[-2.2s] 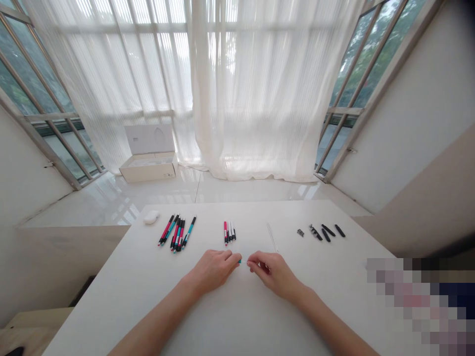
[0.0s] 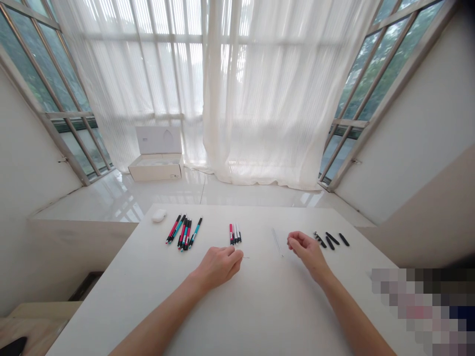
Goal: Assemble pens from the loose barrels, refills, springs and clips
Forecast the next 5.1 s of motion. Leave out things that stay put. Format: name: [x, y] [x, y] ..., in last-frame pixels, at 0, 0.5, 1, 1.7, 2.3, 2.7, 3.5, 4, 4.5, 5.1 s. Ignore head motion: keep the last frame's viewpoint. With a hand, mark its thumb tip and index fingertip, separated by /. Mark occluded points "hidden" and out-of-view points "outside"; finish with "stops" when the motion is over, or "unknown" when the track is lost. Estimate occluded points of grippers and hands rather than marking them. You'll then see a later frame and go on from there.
black pen grip section: [321, 241] [321, 241] [321, 241] [319, 240] [318, 239] [278, 236] [250, 258] stops
small pen spring: [288, 243] [253, 259] [249, 261] [246, 261] [247, 262] [242, 254] hidden hidden hidden hidden
right hand: [288, 241]/[288, 242] [258, 258]/[258, 258] [252, 264]/[251, 265] [301, 236]/[300, 235] [324, 245]/[326, 248] [284, 243]/[283, 242] [258, 262]/[257, 262] [255, 264]/[254, 265] stops

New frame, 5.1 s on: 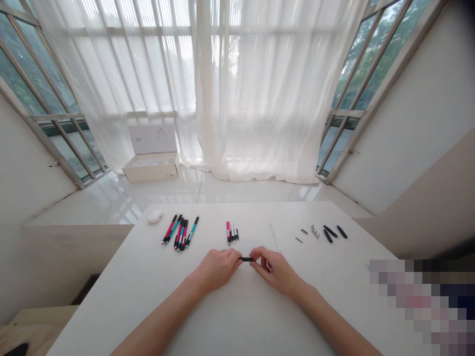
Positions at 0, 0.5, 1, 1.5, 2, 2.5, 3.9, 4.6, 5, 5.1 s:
teal pen barrel: hidden hidden [237, 260] hidden hidden hidden hidden [235, 250] [235, 249] [229, 239]
black pen grip section: [247, 259] [247, 260] [246, 260] [245, 259] [242, 262] [236, 252] [241, 254] [244, 251] [243, 246] [235, 234]
silver pen tip: [317, 236] [317, 236] [317, 236] [316, 236] [316, 235] [249, 245] [247, 254] [249, 247] [250, 243] [240, 231]
left hand: [240, 262]/[239, 263] [240, 263]/[239, 262] [242, 266]/[239, 263] [238, 262]/[237, 261] [239, 266]/[239, 261] [234, 256]/[234, 256] [237, 258]/[236, 257] [236, 255]/[240, 252] [232, 253]/[238, 249] [225, 246]/[232, 243]
right hand: [252, 264]/[250, 262] [253, 265]/[252, 263] [255, 264]/[253, 265] [297, 230]/[298, 231] [315, 236]/[319, 241] [255, 244]/[254, 243] [250, 253]/[254, 265] [253, 248]/[261, 264] [256, 244]/[260, 260] [261, 240]/[264, 255]

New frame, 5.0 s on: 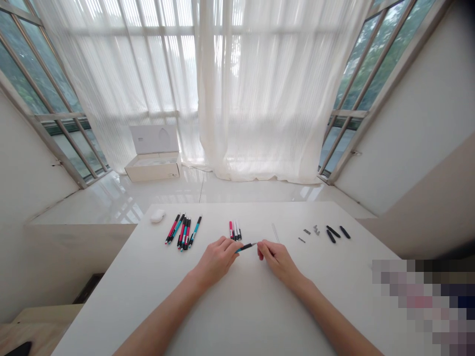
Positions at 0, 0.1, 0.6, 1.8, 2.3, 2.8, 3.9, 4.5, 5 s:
teal pen barrel: [239, 249] [233, 239] hidden [197, 242] stops
red pen barrel: [231, 229] [231, 229] [231, 229] [226, 238] [229, 245] [237, 250] [239, 254] stops
black pen grip section: [247, 246] [239, 234] hidden [201, 227] stops
thin pen refill: [275, 232] [275, 232] [275, 232] [277, 235] [281, 235] [278, 233] [257, 253] stops
silver pen tip: [254, 243] [244, 231] hidden hidden hidden hidden hidden hidden hidden
left hand: [236, 253]/[241, 249] [228, 246]/[235, 243] [206, 236]/[213, 229] [227, 241]/[229, 241] [227, 247]/[232, 245] [235, 253]/[237, 251] [238, 256]/[237, 258] stops
right hand: [259, 244]/[264, 260] [264, 240]/[267, 255] [265, 242]/[272, 255] [280, 239]/[280, 245] [287, 238]/[287, 244] [275, 238]/[278, 243] [256, 252]/[255, 252] [251, 257]/[249, 260] [251, 258]/[249, 261]

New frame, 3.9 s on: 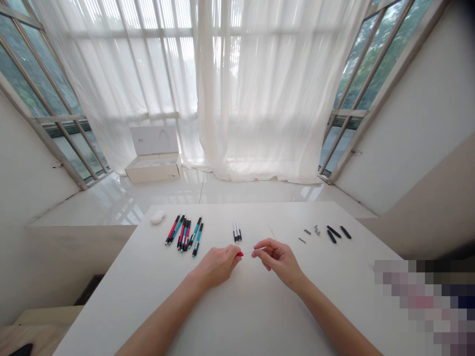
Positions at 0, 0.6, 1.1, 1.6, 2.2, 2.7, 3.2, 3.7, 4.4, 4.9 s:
thin pen refill: [257, 253] [257, 256] [254, 256] [249, 257] [246, 251] [246, 251] [246, 250] [247, 252] [246, 257] [248, 261]
small pen spring: [302, 240] [302, 240] [302, 240] [302, 240] [302, 240] [302, 240] [307, 240] [256, 252] [250, 257] [250, 261]
right hand: [256, 252]/[255, 252] [251, 258]/[249, 260] [251, 258]/[249, 262] [249, 260]/[248, 263] [297, 235]/[300, 238] [312, 235]/[311, 238] [311, 240]/[309, 242] [261, 255]/[259, 257] [256, 260]/[254, 262] [253, 259]/[253, 261]

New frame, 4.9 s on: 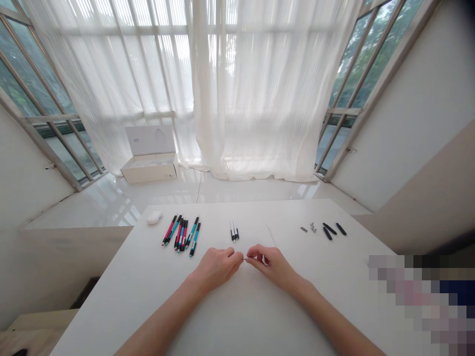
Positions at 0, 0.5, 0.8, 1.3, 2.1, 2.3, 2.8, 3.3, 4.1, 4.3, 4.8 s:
black pen grip section: [327, 233] [327, 230] [323, 222] [252, 246] [250, 250] [250, 249] [245, 253] stops
thin pen refill: [245, 259] [245, 257] [243, 254] [240, 248] [241, 250] [241, 250] hidden hidden hidden hidden hidden
small pen spring: [246, 259] [244, 258] [239, 256] [236, 248] [240, 251] [239, 251] hidden hidden hidden hidden hidden
left hand: [240, 261]/[237, 263] [239, 259]/[236, 260] [237, 257]/[234, 258] [234, 252]/[232, 254] [235, 254]/[233, 255] [235, 254]/[233, 255] [237, 256]/[237, 255] stops
right hand: [250, 257]/[250, 259] [329, 234]/[333, 235] [324, 228]/[326, 226] [261, 247]/[257, 247] [259, 251]/[255, 251] [259, 249]/[256, 249] [253, 252]/[253, 254] [250, 255]/[251, 259] [251, 259]/[249, 257] stops

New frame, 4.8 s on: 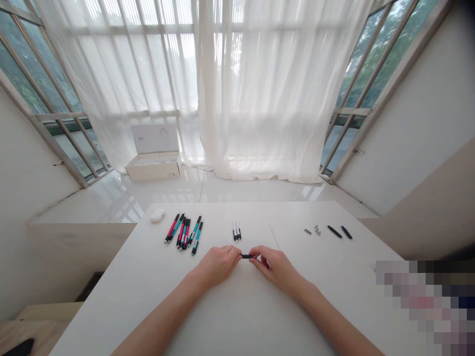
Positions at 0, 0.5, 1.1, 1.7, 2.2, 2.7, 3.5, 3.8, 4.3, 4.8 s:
silver pen tip: [318, 232] [318, 232] [318, 232] [321, 232] [323, 232] [309, 225] [253, 252] [254, 252] [257, 252] [258, 251]
right hand: [253, 260]/[251, 260] [253, 261]/[250, 262] [253, 261]/[251, 262] [318, 227]/[319, 228] [324, 233]/[331, 231] [308, 227]/[309, 227] [255, 253]/[253, 253] [257, 251]/[258, 260] [258, 251]/[263, 263] [259, 250]/[267, 265]

